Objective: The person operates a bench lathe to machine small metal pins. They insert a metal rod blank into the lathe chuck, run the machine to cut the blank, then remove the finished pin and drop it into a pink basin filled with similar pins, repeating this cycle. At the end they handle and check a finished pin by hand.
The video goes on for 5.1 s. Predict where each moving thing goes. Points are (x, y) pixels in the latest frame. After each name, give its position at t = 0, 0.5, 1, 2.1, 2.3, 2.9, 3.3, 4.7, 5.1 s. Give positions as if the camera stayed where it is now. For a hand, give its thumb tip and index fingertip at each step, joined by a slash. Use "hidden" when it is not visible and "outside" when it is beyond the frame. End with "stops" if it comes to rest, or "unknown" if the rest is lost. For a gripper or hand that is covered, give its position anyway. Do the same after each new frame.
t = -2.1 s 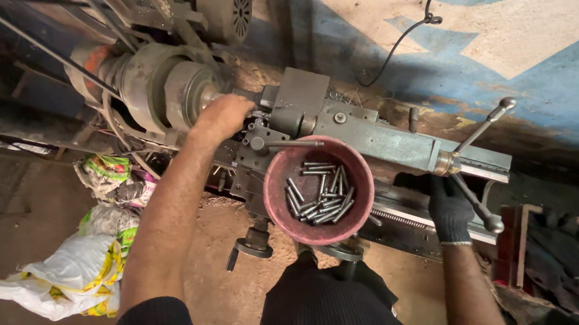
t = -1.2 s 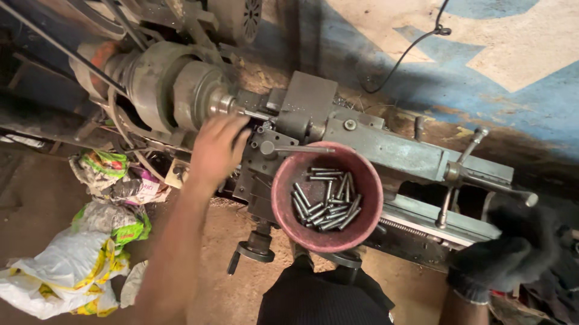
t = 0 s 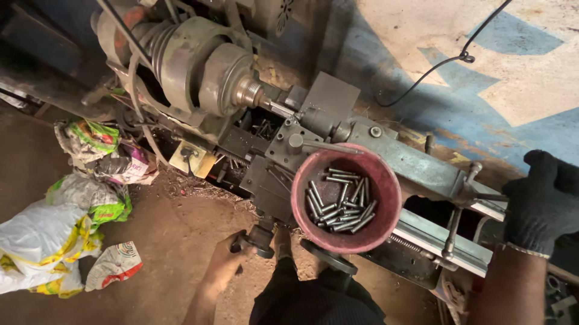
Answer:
small steel pin: (338, 180) (338, 180) (338, 180) (336, 181) (303, 111) (286, 111) (287, 111) (279, 108) (279, 108)
left hand: (256, 250)/(252, 238) (258, 239)/(242, 231) (213, 222)/(236, 232) (333, 194)/(327, 187) (305, 117)/(306, 103) (271, 106)/(271, 107) (275, 104)/(275, 102) (243, 239)/(254, 229) (268, 258)/(236, 232)
right hand: (540, 163)/(527, 161) (543, 161)/(527, 159) (510, 216)/(508, 214) (439, 209)/(430, 204) (449, 206)/(435, 209) (464, 222)/(455, 229) (541, 256)/(526, 249) (541, 149)/(532, 150) (536, 148)/(521, 150)

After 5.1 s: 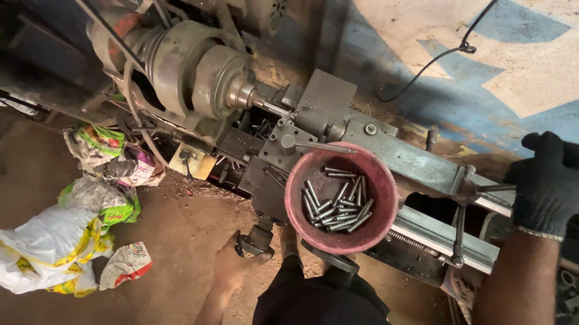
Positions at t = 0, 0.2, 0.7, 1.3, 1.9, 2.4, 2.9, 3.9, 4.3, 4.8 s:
small cross-slide handwheel: (256, 246) (256, 246) (255, 246) (268, 253) (268, 253) (268, 253) (268, 253) (257, 246) stops
small steel pin: (337, 170) (337, 170) (337, 170) (337, 170) (339, 167) (281, 104) (284, 111) (274, 108) stops
left hand: (268, 258)/(237, 232) (274, 258)/(236, 232) (238, 237)/(259, 238) (276, 209)/(273, 203) (337, 182)/(334, 182) (280, 102)/(287, 98) (277, 107)/(271, 109) (243, 229)/(237, 249) (271, 250)/(267, 251) (253, 250)/(254, 243)
right hand: (539, 141)/(524, 144) (549, 141)/(525, 146) (553, 137)/(521, 138) (503, 227)/(473, 220) (461, 208)/(445, 207) (449, 201)/(454, 197) (460, 206)/(454, 213) (540, 148)/(538, 147) (539, 148)/(526, 165) (539, 150)/(533, 153)

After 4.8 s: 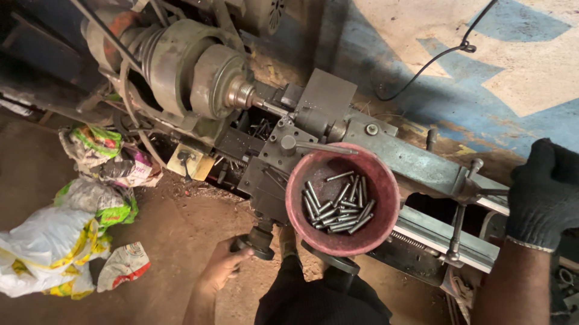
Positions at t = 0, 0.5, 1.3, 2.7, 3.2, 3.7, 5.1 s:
small steel pin: (339, 176) (339, 176) (339, 176) (283, 105) (286, 108) (273, 108) (273, 108)
left hand: (253, 251)/(254, 244) (263, 252)/(243, 242) (232, 218)/(225, 215) (277, 105)/(285, 100) (273, 108)/(279, 107) (271, 112)/(273, 100) (254, 252)/(253, 238)
right hand: (540, 149)/(534, 152) (538, 145)/(531, 147) (480, 236)/(463, 230) (451, 202)/(440, 207) (485, 237)/(469, 238) (565, 266)/(562, 241) (513, 183)/(542, 166)

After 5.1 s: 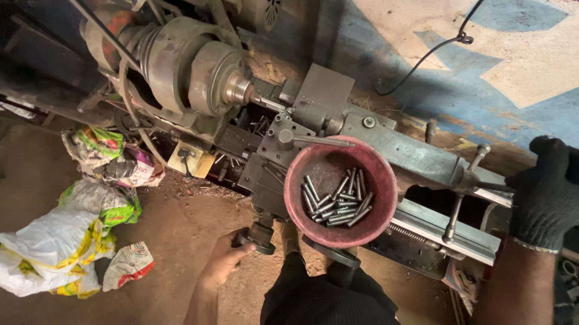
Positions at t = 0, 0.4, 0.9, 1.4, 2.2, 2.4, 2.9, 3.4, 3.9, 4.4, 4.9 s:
small steel pin: hidden hidden hidden hidden (330, 149) (293, 96) (283, 107) (282, 107) (272, 103) stops
left hand: (255, 247)/(254, 234) (271, 252)/(240, 230) (220, 232)/(250, 239) (230, 209)/(227, 207) (312, 160)/(324, 156) (286, 96)/(299, 88) (265, 108)/(275, 106) (274, 103)/(272, 103) (232, 203)/(225, 205) (267, 240)/(268, 234) (258, 244)/(250, 231)
right hand: (512, 173)/(540, 155) (505, 180)/(533, 156) (494, 169)/(508, 172) (501, 155)/(511, 154) (481, 178)/(492, 151) (464, 176)/(479, 148) (465, 168)/(472, 146) (522, 234)/(523, 223) (533, 143)/(545, 132) (518, 159)/(533, 137) (513, 157)/(529, 135)

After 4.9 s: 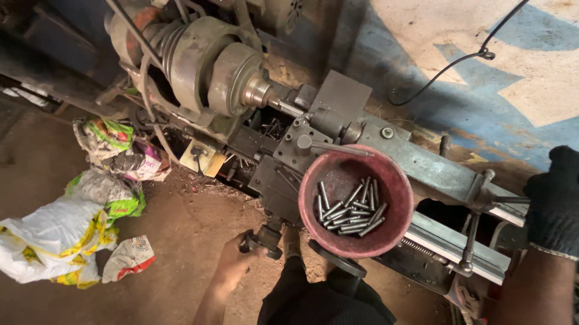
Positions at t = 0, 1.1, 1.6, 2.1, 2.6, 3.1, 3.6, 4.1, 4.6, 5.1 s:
small steel pin: hidden hidden (319, 186) (333, 185) (329, 154) (299, 106) (299, 111) (299, 111) (288, 107) (288, 107)
left hand: (265, 248)/(257, 234) (230, 220)/(229, 219) (332, 208)/(330, 210) (326, 204)/(326, 205) (322, 149)/(330, 145) (289, 99)/(298, 90) (289, 107)/(287, 107) (293, 102)/(285, 103) (237, 200)/(229, 200) (285, 260)/(279, 251)
right hand: (530, 177)/(549, 156) (474, 251)/(482, 248) (483, 213)/(456, 211) (480, 211)/(453, 212) (482, 211)/(456, 213) (480, 214)/(460, 215) (470, 209)/(469, 211) (517, 260)/(521, 259) outside/(571, 196) (566, 194)/(558, 197)

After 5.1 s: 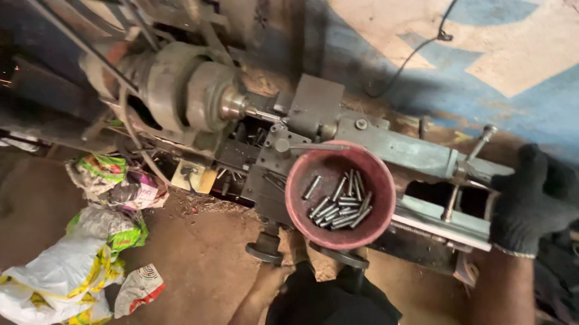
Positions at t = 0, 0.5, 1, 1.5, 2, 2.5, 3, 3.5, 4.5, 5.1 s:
small steel pin: (312, 187) (312, 187) (312, 187) (312, 187) (312, 187) (310, 179) (298, 121) (276, 117) (266, 116) (266, 116)
left hand: (288, 264)/(280, 255) (256, 249)/(263, 246) (281, 263)/(242, 242) (253, 234)/(254, 233) (237, 239)/(235, 237) (319, 186)/(318, 190) (301, 134)/(301, 132) (257, 121)/(269, 113) (239, 154)/(229, 148) (288, 258)/(277, 259)
right hand: (533, 155)/(527, 159) (527, 161)/(521, 164) (530, 155)/(518, 158) (482, 179)/(493, 183) (468, 158)/(484, 142) (464, 168)/(489, 142) (463, 174)/(480, 140) (456, 172)/(467, 145) (539, 206)/(527, 188) (521, 126)/(513, 138)

